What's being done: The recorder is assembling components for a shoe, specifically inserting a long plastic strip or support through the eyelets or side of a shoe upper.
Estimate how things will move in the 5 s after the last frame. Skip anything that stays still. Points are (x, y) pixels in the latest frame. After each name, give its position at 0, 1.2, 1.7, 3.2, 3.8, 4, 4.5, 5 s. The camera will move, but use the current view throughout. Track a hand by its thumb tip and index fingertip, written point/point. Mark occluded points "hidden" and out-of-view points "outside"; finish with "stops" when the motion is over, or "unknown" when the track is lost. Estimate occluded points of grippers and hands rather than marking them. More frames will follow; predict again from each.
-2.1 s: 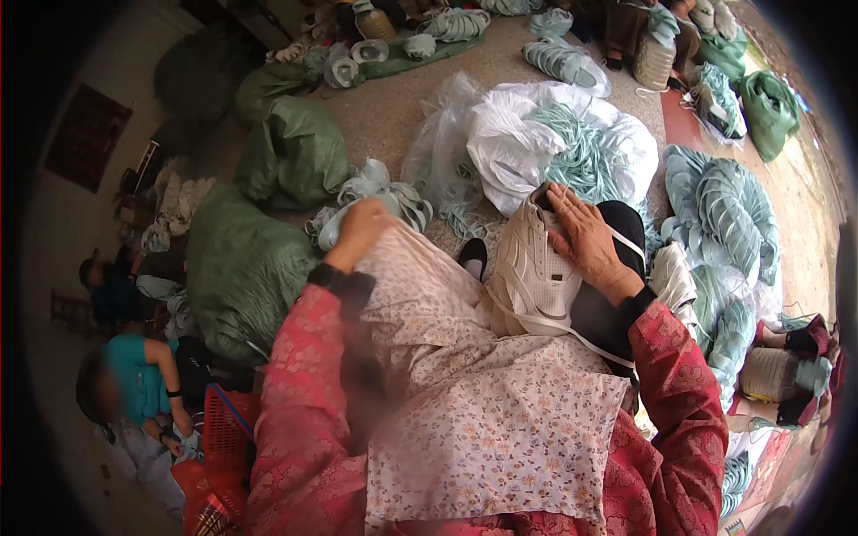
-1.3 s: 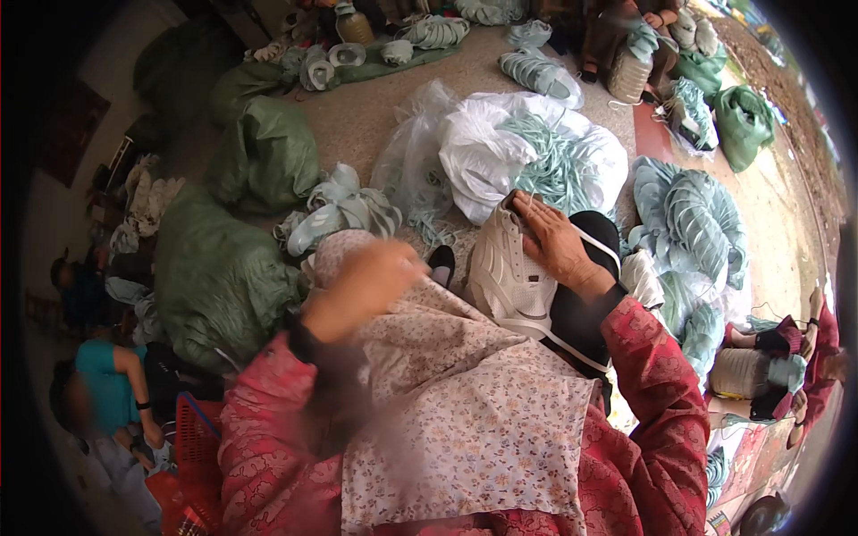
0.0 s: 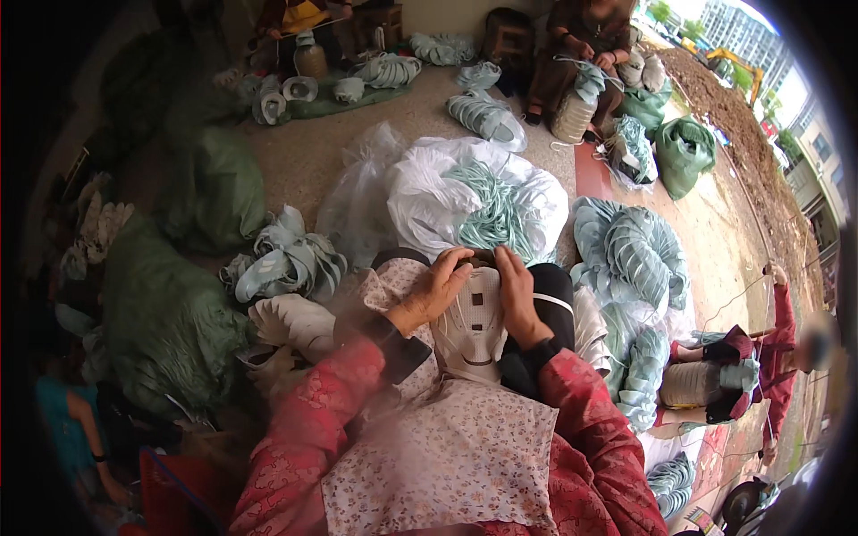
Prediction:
long flat white shoelace: (550, 300) (550, 300) (550, 300) (550, 393) (454, 408) (445, 416) (475, 370) (477, 370)
left hand: (470, 271)/(473, 253) (474, 270)/(456, 274) (464, 254)/(457, 261) (517, 401)/(500, 403) (169, 357)/(180, 370) (111, 294)/(123, 319) (359, 284)/(357, 293) (462, 333)/(465, 325)
right hand: (505, 256)/(499, 249) (476, 271)/(488, 250) (472, 272)/(489, 246) (728, 298)/(719, 281) (726, 394)/(723, 384) (723, 407)/(717, 415) (609, 311)/(604, 295) (489, 337)/(487, 330)

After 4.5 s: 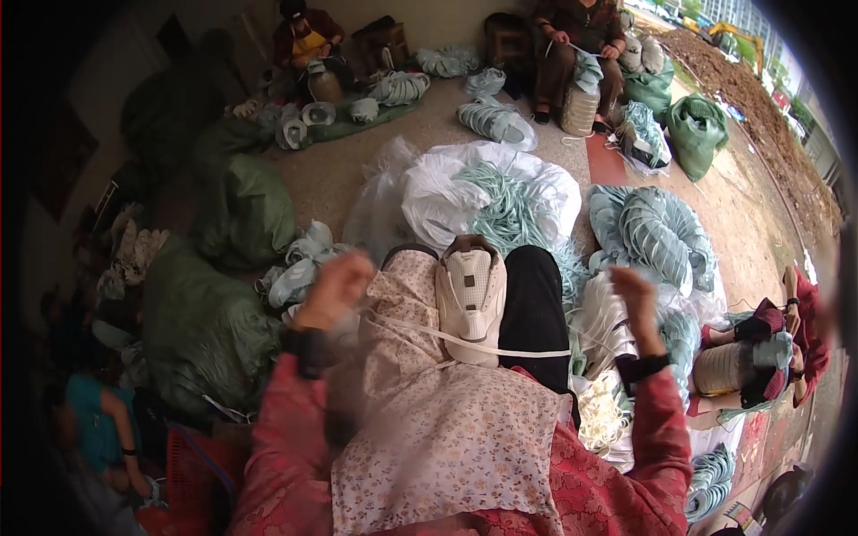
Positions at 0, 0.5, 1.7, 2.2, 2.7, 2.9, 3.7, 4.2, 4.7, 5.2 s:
long flat white shoelace: (483, 350) (486, 350) (480, 350) (483, 351) (480, 349) (479, 349) (427, 304) (486, 311) (470, 312) (467, 314)
left hand: (366, 270)/(365, 278) (467, 313)/(468, 305) (468, 316)/(469, 309) (462, 317)/(462, 305) (460, 317)/(460, 305) (460, 318)/(462, 306) (277, 281)/(273, 279) (302, 270)/(301, 276) (199, 317)/(205, 324) (171, 325)/(171, 325)
right hand: (618, 285)/(611, 270) (494, 316)/(491, 310) (494, 324)/(487, 312) (494, 314)/(491, 308) (486, 315)/(483, 309) (484, 313)/(483, 307) (504, 324)/(506, 332) (722, 332)/(724, 327) (699, 360)/(694, 351) (689, 362)/(688, 354)

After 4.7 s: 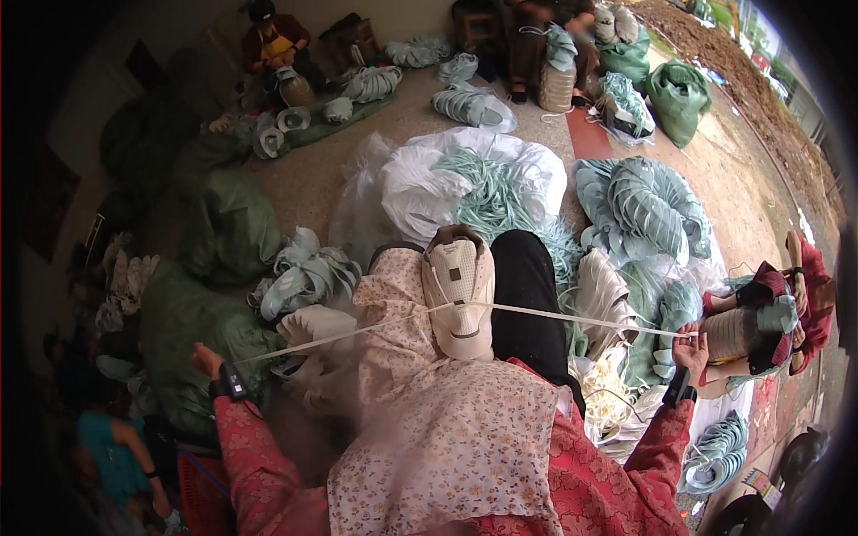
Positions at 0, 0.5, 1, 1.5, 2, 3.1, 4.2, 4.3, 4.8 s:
white shoe upper: (459, 291) (459, 291) (459, 291) (459, 291) (469, 284) (462, 281) (469, 277) (468, 274) (461, 292)
long flat white shoelace: (463, 304) (457, 306) (463, 303) (462, 304) (478, 299) (464, 321) (469, 323) (468, 323) (478, 312)
left hand: (197, 338)/(203, 344) (170, 350)/(170, 350) (408, 287)/(412, 284) (435, 318)/(428, 313) (473, 295)/(479, 284) (464, 294)/(470, 293) (476, 295)/(472, 285) (478, 295)/(474, 285) (467, 275)/(469, 270)
right hand: (704, 332)/(698, 323) (694, 334)/(693, 326) (521, 284)/(519, 281) (492, 303)/(494, 310) (488, 303)/(492, 310) (484, 306)/(490, 286) (492, 304)/(491, 289) stops

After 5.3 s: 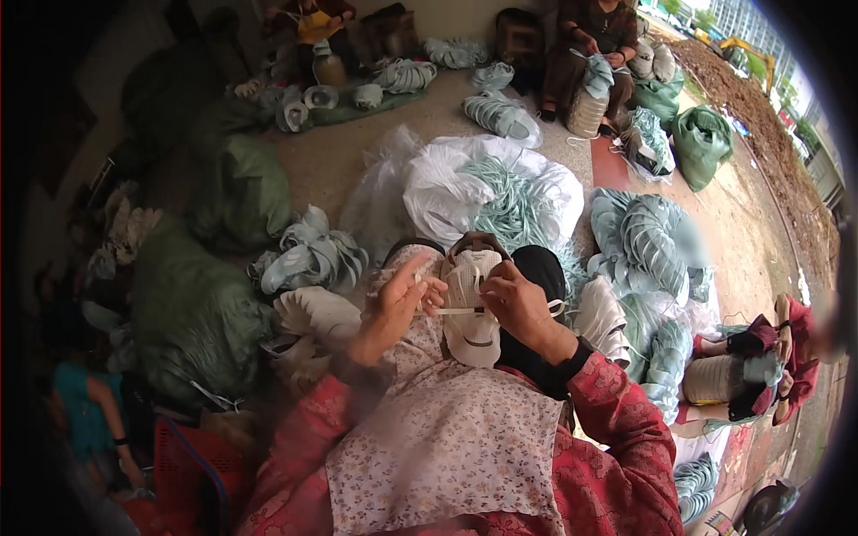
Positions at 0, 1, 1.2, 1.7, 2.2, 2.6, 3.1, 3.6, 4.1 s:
long flat white shoelace: (465, 311) (492, 312) (494, 311) (496, 309) (501, 314) (500, 314) (507, 273) (491, 263) (483, 278)
left hand: (426, 281)/(431, 257) (458, 311)/(450, 316) (458, 309)/(448, 315) (457, 303)/(462, 285) (455, 317)/(459, 300) (457, 310)/(452, 301) (462, 312)/(453, 302) (495, 230)/(500, 198) (480, 216)/(499, 235)
right hand: (485, 298)/(488, 287) (565, 299)/(555, 301) (564, 299)/(555, 302) (540, 289)/(540, 283) (475, 302)/(470, 300) (473, 299)/(469, 298) (568, 141)/(557, 132) (533, 189)/(525, 190) (512, 224)/(513, 226)

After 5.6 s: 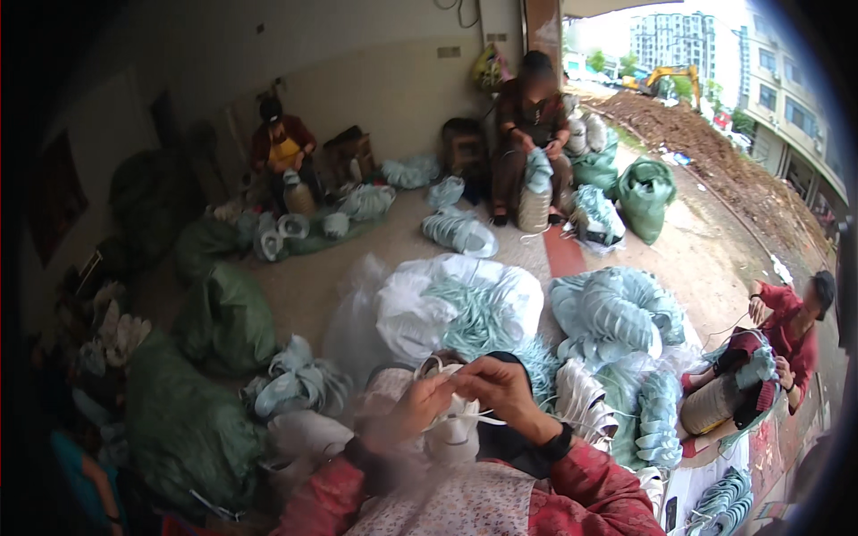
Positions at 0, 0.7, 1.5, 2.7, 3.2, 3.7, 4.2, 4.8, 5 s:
long flat white shoelace: (453, 399) (452, 378) (440, 379) (447, 383) (539, 333) (524, 330) (507, 326) (453, 355) (459, 352)
left hand: (453, 384)/(460, 393) (461, 396)/(465, 407) (462, 404)/(467, 413) (473, 463)/(473, 454) (483, 463)/(473, 458) (462, 412)/(460, 388) (464, 343)/(461, 369) (436, 296)/(431, 323) (432, 288)/(439, 315)
right hand: (463, 379)/(458, 379) (466, 392)/(459, 390) (468, 395)/(460, 396) (475, 241)/(482, 260) (660, 78)/(649, 72) unknown

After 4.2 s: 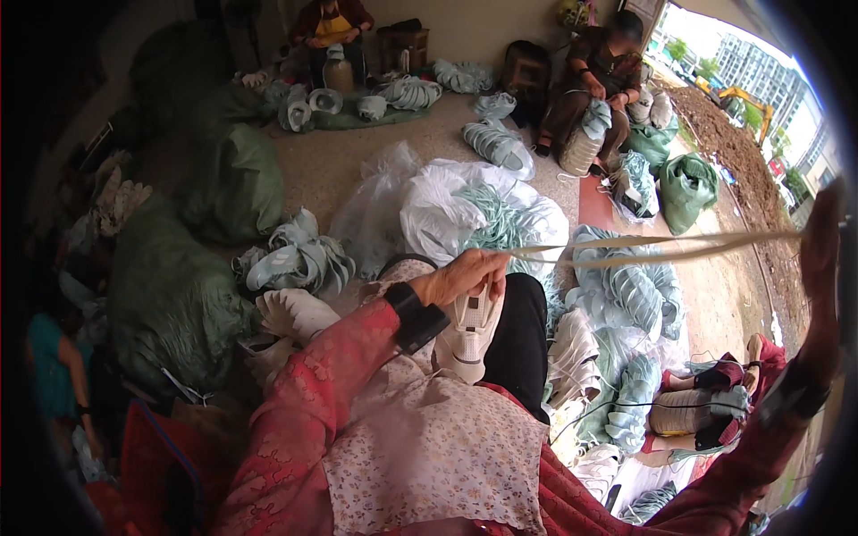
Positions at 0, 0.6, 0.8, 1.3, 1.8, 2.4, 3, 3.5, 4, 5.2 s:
white shoe upper: (469, 322) (477, 316) (477, 316) (479, 326) (479, 326) (479, 326) (478, 314) (480, 309) (489, 319) (483, 309)
long flat white shoelace: (563, 255) (492, 266) (496, 265) (554, 298) (595, 379) (498, 330) (519, 337) (529, 318) (534, 334) (485, 334)
left hand: (514, 257)/(501, 283) (492, 198)/(479, 224) (488, 190)/(487, 219) (610, 244)/(571, 281) (652, 318)/(597, 378) (327, 288)/(317, 302) (479, 343)/(462, 338) (465, 347)/(451, 341) (476, 330)/(476, 323) (477, 330)/(478, 326)

